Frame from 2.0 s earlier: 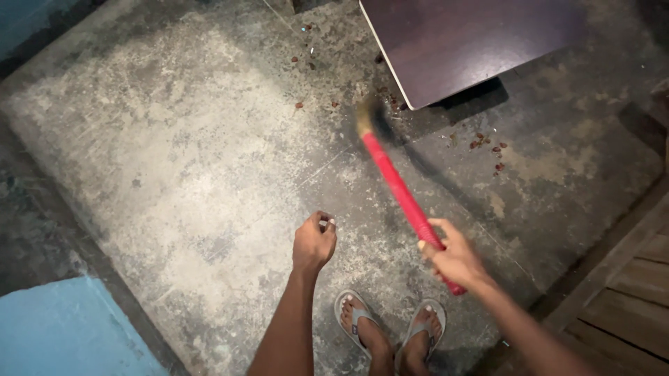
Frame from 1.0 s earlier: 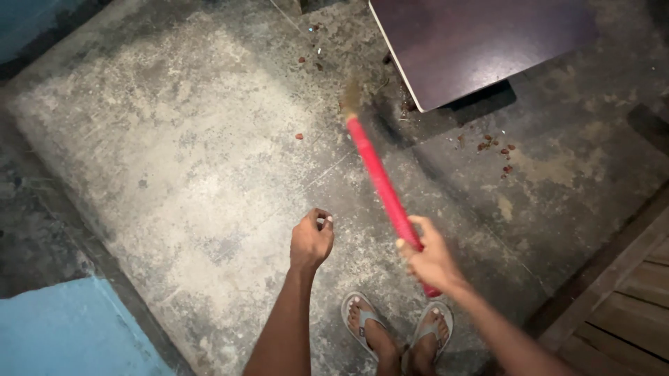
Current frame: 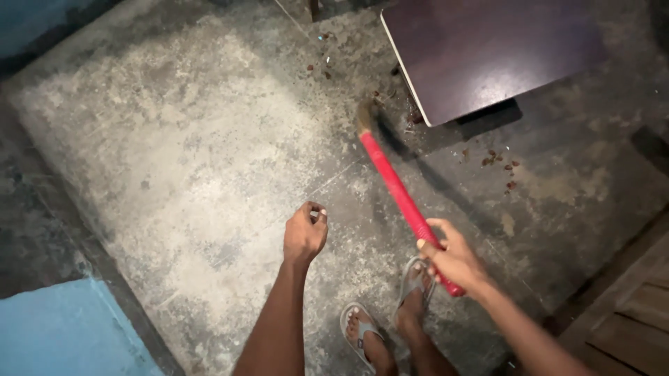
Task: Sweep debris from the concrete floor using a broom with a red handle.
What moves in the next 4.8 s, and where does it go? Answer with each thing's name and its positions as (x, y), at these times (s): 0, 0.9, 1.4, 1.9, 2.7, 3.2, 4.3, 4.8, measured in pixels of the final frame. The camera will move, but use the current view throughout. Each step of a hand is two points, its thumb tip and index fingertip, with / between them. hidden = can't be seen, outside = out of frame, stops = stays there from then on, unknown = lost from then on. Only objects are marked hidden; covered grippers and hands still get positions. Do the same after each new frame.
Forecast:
red-handled grass broom: (395, 186) (390, 187) (362, 179) (350, 183) (327, 169) (358, 161) (323, 154) (360, 133)
left hand: (323, 212)/(320, 211) (318, 214)/(316, 212) (317, 209)/(315, 208) (316, 206)/(314, 204) (310, 189)/(308, 189) (296, 180)/(295, 179) (287, 163)/(286, 165) (284, 162)/(284, 161)
right hand: (420, 246)/(424, 225) (420, 242)/(422, 222) (386, 237)/(393, 213) (386, 233)/(386, 210) (358, 228)/(364, 203) (388, 208)/(389, 187) (356, 203)/(358, 183) (369, 180)/(378, 166)

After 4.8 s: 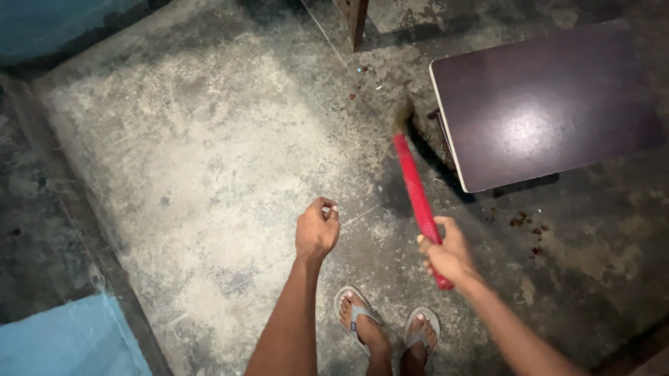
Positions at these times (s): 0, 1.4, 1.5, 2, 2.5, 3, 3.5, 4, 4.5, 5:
red-handled grass broom: (414, 188) (401, 171) (381, 168) (330, 185) (399, 154) (333, 147) (364, 145) (394, 131) (324, 128) (391, 117)
left hand: (334, 209)/(333, 206) (321, 200)/(320, 198) (320, 197)/(319, 196) (313, 191)/(312, 189) (317, 174)/(316, 174) (320, 165)/(318, 165) (317, 159)/(316, 159) (314, 145)/(312, 145) (306, 133)/(305, 132) (298, 130)/(298, 130)
right hand: (420, 240)/(429, 224) (407, 222)/(417, 205) (391, 226)/(404, 206) (370, 241)/(370, 214) (415, 204)/(422, 186) (366, 208)/(371, 185) (390, 197)/(394, 174) (398, 174)/(407, 160) (360, 182)/(358, 163) (392, 159)/(405, 150)

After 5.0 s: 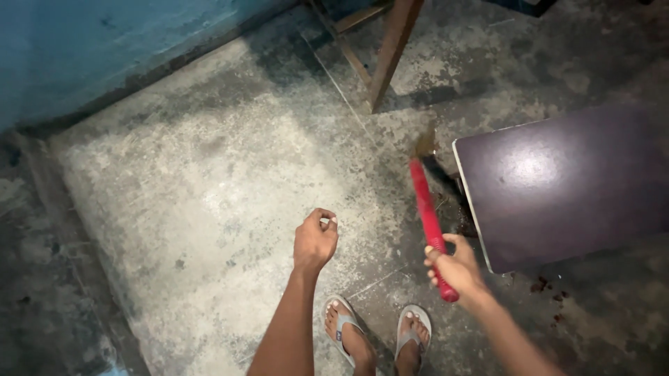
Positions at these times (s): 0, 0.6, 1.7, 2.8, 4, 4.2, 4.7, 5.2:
red-handled grass broom: (425, 205) (336, 187) (363, 180) (373, 147) (340, 115) (355, 104) (318, 94) (322, 82)
left hand: (333, 221)/(332, 220) (311, 211)/(311, 208) (319, 202)/(317, 200) (309, 140)/(307, 138) (299, 100)/(295, 98) (296, 97)/(293, 96) (293, 98)/(290, 96) (299, 95)/(297, 93)
right hand: (428, 250)/(440, 238) (355, 241)/(359, 220) (376, 227)/(380, 209) (383, 183)/(389, 170) (355, 150)/(360, 135) (364, 138)/(372, 125) (332, 124)/(336, 110) (331, 112)/(339, 98)

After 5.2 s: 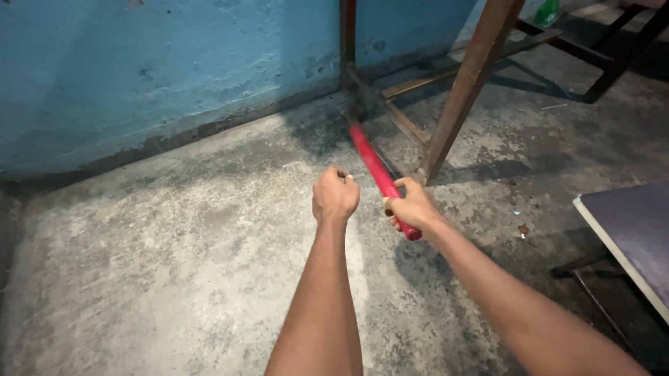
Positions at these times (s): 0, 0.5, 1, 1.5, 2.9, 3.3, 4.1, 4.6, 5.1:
red-handled grass broom: (375, 165) (413, 185) (415, 212) (429, 219) (494, 269) (571, 261) (535, 256) (521, 231) (512, 218)
left hand: (350, 177)/(345, 176) (364, 172)/(359, 171) (386, 183)/(377, 180) (387, 193)/(380, 189) (450, 219)/(439, 207) (440, 223)/(436, 224) (446, 222)/(445, 217) (457, 216)/(451, 210) (454, 220)/(453, 214)
right hand: (386, 200)/(394, 185) (423, 216)/(427, 207) (431, 247)/(431, 238) (440, 265)/(446, 246) (545, 333)/(531, 295) (620, 322)/(609, 294) (582, 308)/(570, 282) (558, 285)/(553, 256) (538, 270)/(536, 243)

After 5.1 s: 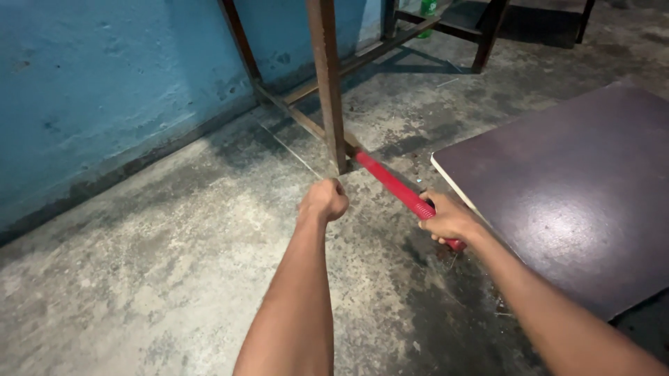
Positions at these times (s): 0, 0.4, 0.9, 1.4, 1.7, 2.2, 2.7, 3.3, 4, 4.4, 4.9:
red-handled grass broom: (393, 184) (391, 180) (423, 149) (589, 129) outside outside outside outside outside outside outside
low dark brown folding table: (573, 190) (573, 190) (573, 190) (573, 190) (609, 190) (638, 187) (637, 202) (626, 184) (595, 116) (606, 79) (473, 80)
left hand: (340, 197)/(342, 192) (335, 196)/(336, 192) (369, 184)/(370, 182) (440, 167)/(420, 166) (462, 168)/(448, 175) (483, 160)/(450, 148) (504, 141)/(470, 146) (472, 148)/(440, 157) (408, 132)/(398, 158) (404, 91)/(389, 117) (256, 91)/(287, 129)
right hand: (420, 224)/(418, 201) (415, 221)/(418, 196) (436, 198)/(441, 188) (557, 190)/(566, 200) (662, 235)/outside outside outside outside outside outside outside

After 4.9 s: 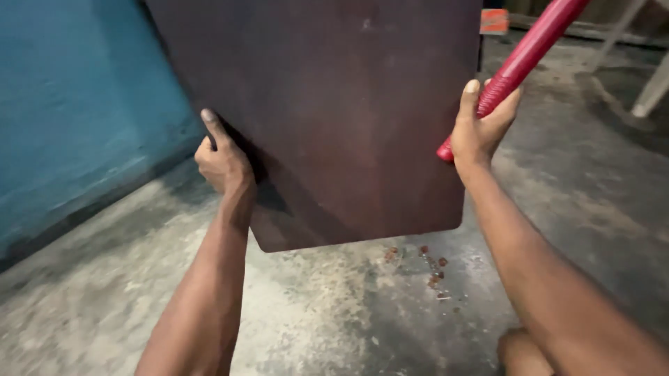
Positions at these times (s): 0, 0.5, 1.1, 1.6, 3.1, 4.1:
red-handled grass broom: (531, 48) (500, 69) (334, 60) (195, 103) (137, 197) (272, 229)
low dark brown folding table: (334, 84) (298, 95) (121, 150) outside (69, 324) (53, 330)
left hand: (205, 109)/(234, 141) (144, 115)/(179, 146) outside/(43, 245) outside outside (224, 232)/(221, 231)
right hand: (475, 83)/(504, 76) (449, 93)/(472, 87) (296, 92)/(324, 76) (169, 165)/(201, 153) (163, 250)/(177, 244) (300, 251)/(305, 252)

